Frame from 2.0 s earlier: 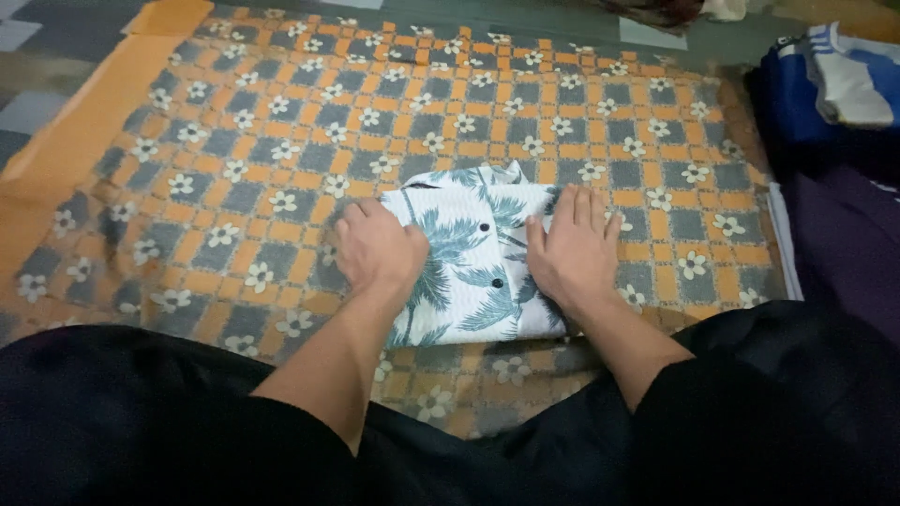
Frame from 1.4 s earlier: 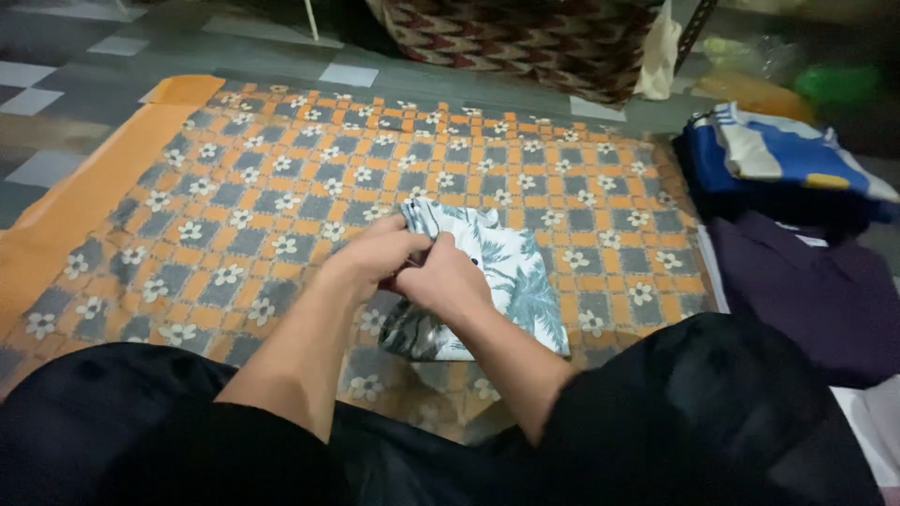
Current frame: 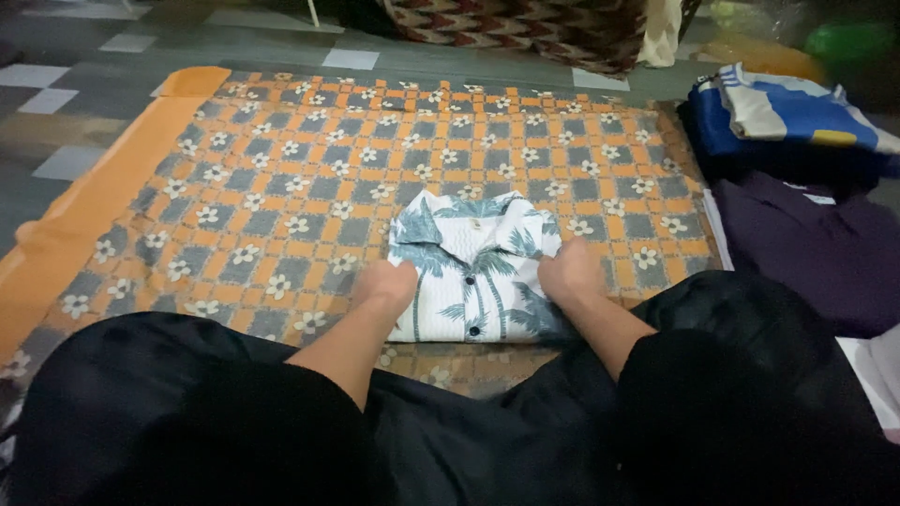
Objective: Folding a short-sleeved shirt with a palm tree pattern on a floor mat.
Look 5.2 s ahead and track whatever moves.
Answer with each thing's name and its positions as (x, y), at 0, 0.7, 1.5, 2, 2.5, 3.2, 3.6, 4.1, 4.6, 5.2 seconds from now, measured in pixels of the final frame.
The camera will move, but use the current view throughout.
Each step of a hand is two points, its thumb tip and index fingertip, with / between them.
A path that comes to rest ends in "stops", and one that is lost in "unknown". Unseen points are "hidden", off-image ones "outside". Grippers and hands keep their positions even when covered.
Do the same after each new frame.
left hand: (410, 267)/(398, 280) (461, 264)/(434, 246) (470, 260)/(446, 245) (466, 266)/(436, 251) (456, 274)/(405, 246) (428, 205)/(419, 190) (434, 201)/(429, 186) (437, 212)/(436, 203) (410, 211)/(407, 212) (418, 212)/(420, 196)
right hand: (548, 261)/(564, 252) (486, 267)/(505, 252) (481, 255)/(515, 254) (484, 267)/(513, 265) (503, 273)/(547, 256) (527, 198)/(541, 203) (505, 198)/(517, 185) (513, 210)/(514, 206) (532, 205)/(534, 209) (512, 203)/(510, 193)

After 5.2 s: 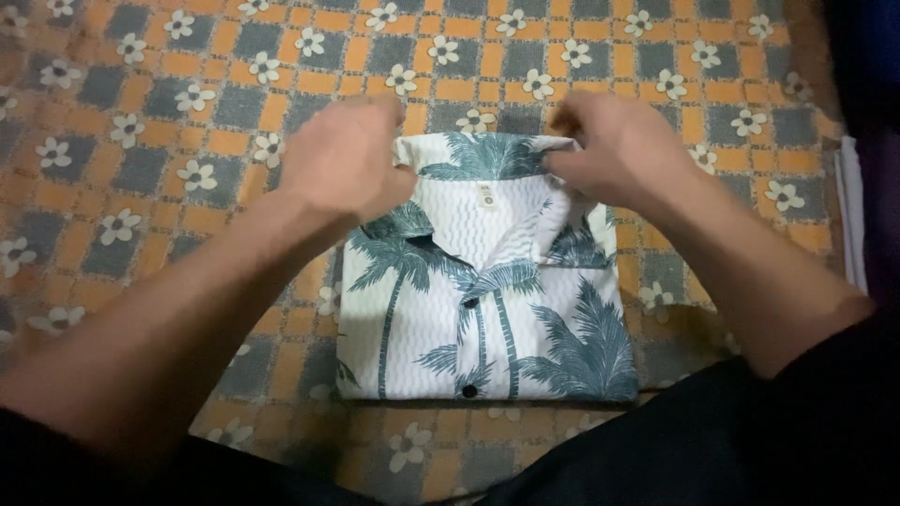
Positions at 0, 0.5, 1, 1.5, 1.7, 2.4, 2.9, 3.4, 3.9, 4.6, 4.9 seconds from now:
left hand: (396, 175)/(401, 141) (408, 160)/(425, 169) (396, 156)/(384, 167) (398, 159)/(372, 178) (396, 164)/(377, 187) (395, 183)/(382, 201) (374, 187)/(371, 197) (405, 174)/(361, 201) (402, 199)/(385, 222) (494, 260)/(506, 263) (483, 262)/(487, 280)
right hand: (553, 168)/(549, 142) (531, 169)/(530, 169) (554, 161)/(557, 168) (566, 158)/(576, 161) (562, 171)/(574, 176) (593, 161)/(581, 183) (600, 135)/(601, 174) (565, 144)/(602, 191) (568, 171)/(604, 216) (551, 231)/(536, 262) (559, 181)/(554, 234)

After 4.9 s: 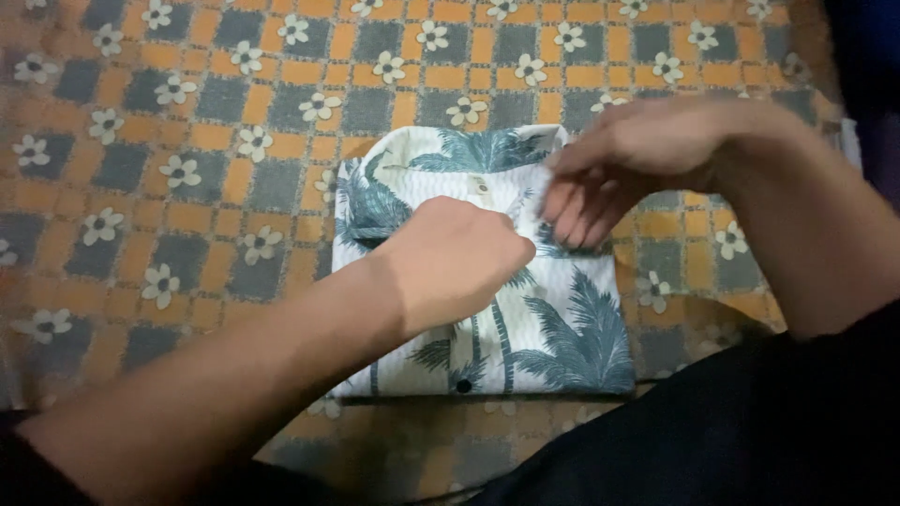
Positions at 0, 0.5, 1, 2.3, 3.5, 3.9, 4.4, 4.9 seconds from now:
left hand: (472, 253)/(476, 272) (470, 267)/(468, 288) (476, 377)/(462, 359) (408, 231)/(391, 253) (396, 100)/(382, 106) (402, 137)/(429, 136) (399, 143)/(415, 141) (388, 146)/(394, 145)
right hand: (547, 168)/(544, 223) (542, 187)/(541, 238) (489, 207)/(497, 257) (470, 235)/(433, 250) (567, 112)/(583, 132) (532, 140)/(508, 134) (516, 150)/(517, 144) (526, 148)/(529, 149)

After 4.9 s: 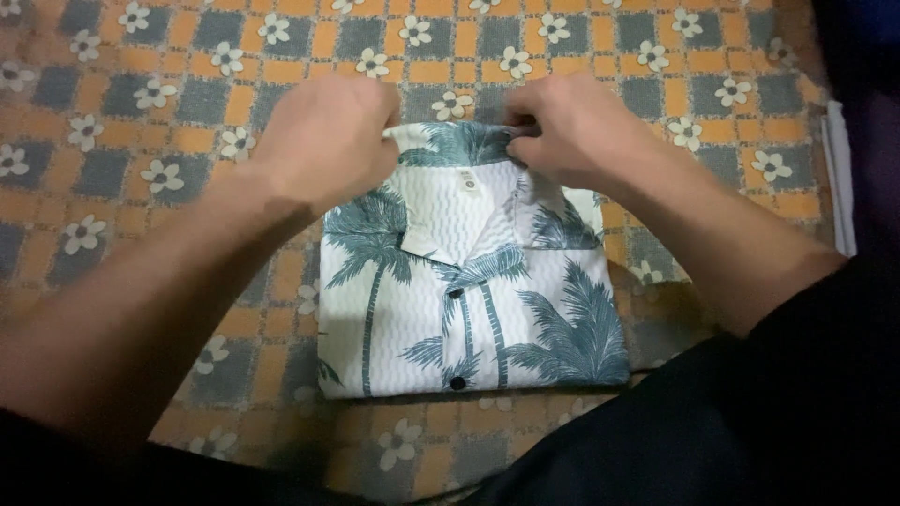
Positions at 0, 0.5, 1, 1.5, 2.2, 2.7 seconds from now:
white palm tree print shirt: (468, 261) (468, 251) (469, 247) (472, 268) outside outside
left hand: (375, 145)/(381, 143) (297, 113)/(286, 158) (336, 221)/(326, 220) (375, 258)/(360, 222) outside outside
right hand: (514, 142)/(517, 143) (629, 114)/(616, 141) (578, 228)/(587, 221) (582, 257)/(603, 220) outside outside

